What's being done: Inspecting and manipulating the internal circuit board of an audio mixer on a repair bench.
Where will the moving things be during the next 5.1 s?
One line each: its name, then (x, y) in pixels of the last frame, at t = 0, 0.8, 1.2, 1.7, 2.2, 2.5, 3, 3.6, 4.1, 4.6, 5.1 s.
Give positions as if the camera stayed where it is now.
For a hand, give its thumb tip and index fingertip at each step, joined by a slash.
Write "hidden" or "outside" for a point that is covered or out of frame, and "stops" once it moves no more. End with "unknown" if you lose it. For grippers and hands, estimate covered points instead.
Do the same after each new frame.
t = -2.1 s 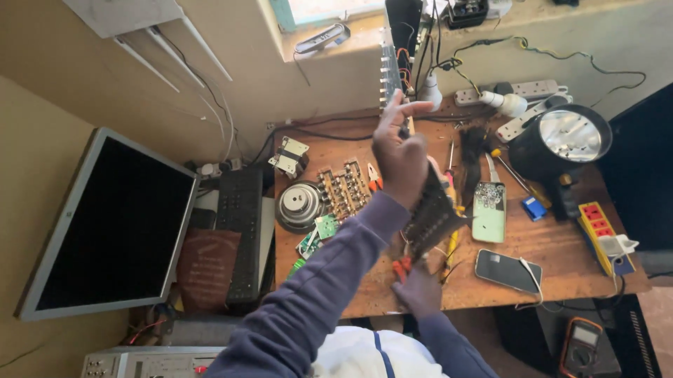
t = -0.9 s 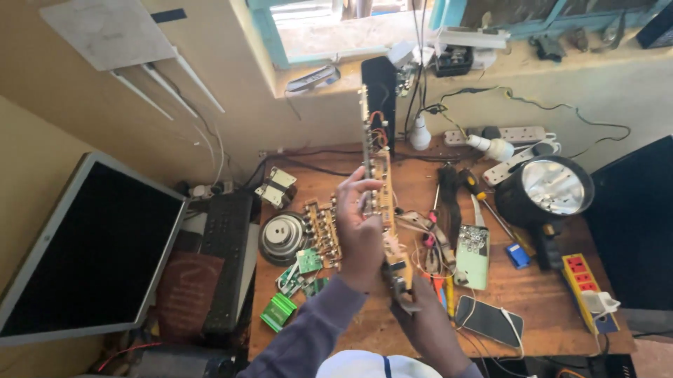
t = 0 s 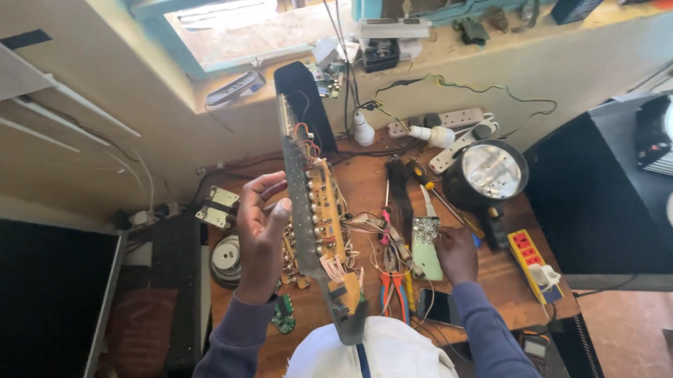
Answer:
black audio mixer panel with circuit board: (313, 205) (313, 181) (308, 179) (310, 183) (309, 183) (309, 182) (307, 185) (309, 185) (309, 185) (305, 190) (305, 190)
small silver screw: hidden hidden hidden hidden hidden hidden hidden hidden hidden (424, 214) (347, 215)
left hand: (289, 203)/(281, 176) (362, 200)/(377, 186) (379, 193)/(391, 184) (365, 201)/(378, 194) (357, 205)/(370, 200) (347, 204)/(360, 199) (348, 207)/(361, 202) (344, 205)/(357, 201) (344, 207)/(359, 202) (377, 215)/(388, 209) (332, 221)/(334, 219)
right hand: (437, 241)/(439, 230) (436, 227)/(437, 225) (421, 223)/(422, 220) (414, 223)/(417, 220) (420, 228)/(419, 223) (417, 231)/(416, 227) (422, 231)/(421, 225) (418, 235)/(417, 232) (414, 236)/(417, 234) (433, 210)/(436, 211) (363, 218)/(362, 216)

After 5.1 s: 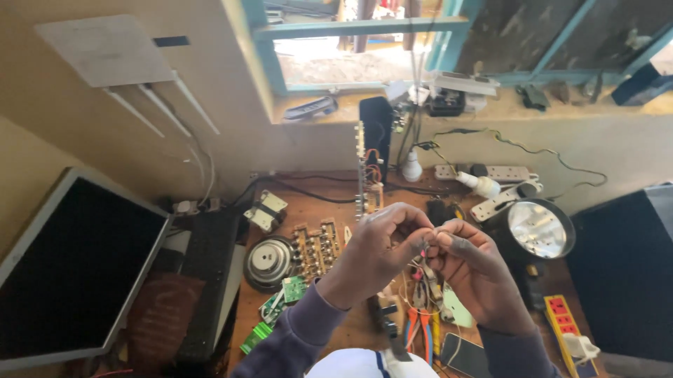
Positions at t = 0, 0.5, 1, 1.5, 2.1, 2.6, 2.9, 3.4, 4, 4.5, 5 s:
black audio mixer panel with circuit board: (370, 205) (370, 205) (364, 231) (354, 217) (369, 214) stops
small silver screw: (434, 232) (365, 233) (340, 206) (348, 194) (358, 192) (350, 189) (348, 190) (356, 191) stops
left hand: (431, 233)/(428, 232) (354, 238)/(357, 233) (334, 202)/(337, 200) (342, 196)/(344, 194) (349, 194)/(354, 195) (343, 194)/(346, 192) (341, 194)/(344, 192) (352, 193)/(355, 190) stops
right hand: (443, 239)/(441, 237) (373, 245)/(369, 233) (375, 207)/(379, 203) (364, 190)/(356, 193) (372, 176)/(353, 190) (381, 172)/(361, 180) (374, 178)/(359, 186) (376, 168)/(350, 183) (370, 169)/(347, 182) (381, 174)/(358, 177) (381, 175)/(360, 178)

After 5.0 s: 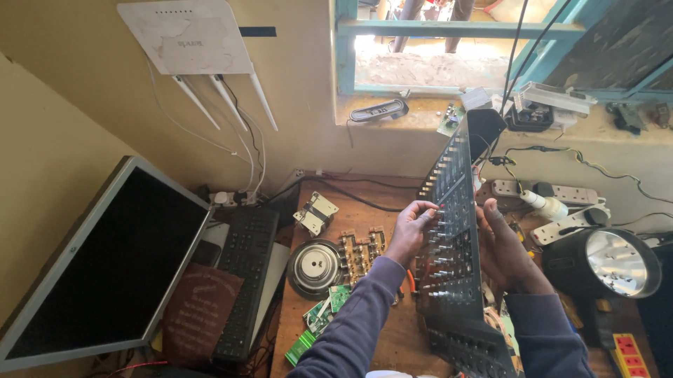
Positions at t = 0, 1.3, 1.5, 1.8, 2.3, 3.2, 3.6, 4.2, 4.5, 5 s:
black audio mixer panel with circuit board: (454, 237) (444, 237) (444, 233) (455, 224) (466, 236) (459, 245) (464, 247) (463, 249) (456, 248) (458, 253)
left hand: (433, 210)/(436, 205) (439, 218)/(435, 199) (433, 208)/(426, 199) (443, 211)/(432, 197) (459, 215)/(449, 201) (451, 206)/(446, 217) (458, 220)/(456, 208) (447, 216)/(434, 206) (444, 209)/(442, 206) (450, 210)/(446, 218)
right hand: (491, 202)/(453, 198) (466, 212)/(456, 203) (458, 219)/(460, 205) (467, 213)/(468, 205) (478, 216)/(479, 205) (466, 217)/(476, 211) (466, 218)/(475, 213) (474, 219)/(481, 212) (464, 221)/(473, 210) (467, 221)/(476, 212)

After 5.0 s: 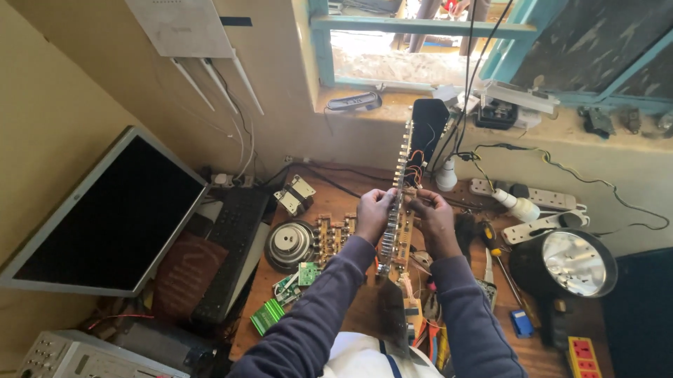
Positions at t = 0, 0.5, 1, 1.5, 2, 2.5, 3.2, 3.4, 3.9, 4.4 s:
right hand: (401, 196)/(415, 191) (402, 199)/(413, 189) (405, 200)/(416, 192) (404, 202)/(416, 192) (408, 198)/(419, 192) (408, 199)/(417, 192) (408, 196)/(416, 191) (415, 198)/(421, 192) (423, 173)/(394, 185) (414, 166)/(380, 182)

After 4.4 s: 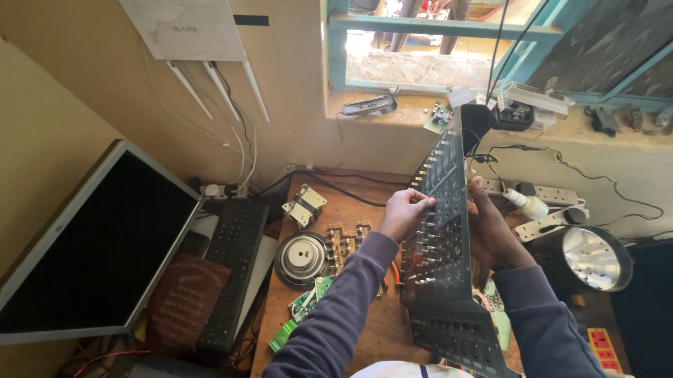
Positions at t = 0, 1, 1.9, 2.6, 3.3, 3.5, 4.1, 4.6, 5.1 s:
right hand: (474, 179)/(429, 196) (476, 183)/(432, 198) (492, 187)/(443, 199) (488, 187)/(444, 197) (487, 185)/(447, 190) (492, 185)/(448, 192) (484, 190)/(445, 202) (480, 194)/(457, 197) (442, 217)/(453, 200)

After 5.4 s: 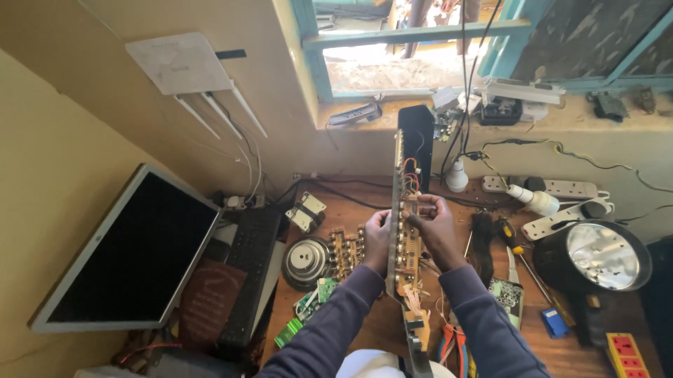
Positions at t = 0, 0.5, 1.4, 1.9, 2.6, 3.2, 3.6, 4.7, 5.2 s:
black audio mixer panel with circuit board: (405, 231) (410, 232) (410, 235) (413, 233) (410, 237) (395, 235) (402, 234) (398, 244) (392, 241)
left hand: (399, 213)/(402, 214) (401, 225)/(404, 227) (396, 247)/(403, 249) (402, 258)/(407, 254) (397, 258)/(402, 260) (389, 205)/(393, 206) (394, 205)/(397, 204) (367, 227)/(370, 203) (368, 261)/(354, 244)
right hand: (403, 213)/(421, 198) (402, 227)/(422, 200) (409, 251)/(426, 207) (405, 269)/(422, 219) (408, 263)/(422, 229) (406, 214)/(413, 203) (405, 212)/(417, 202) (383, 238)/(401, 206) (376, 233)/(398, 205)

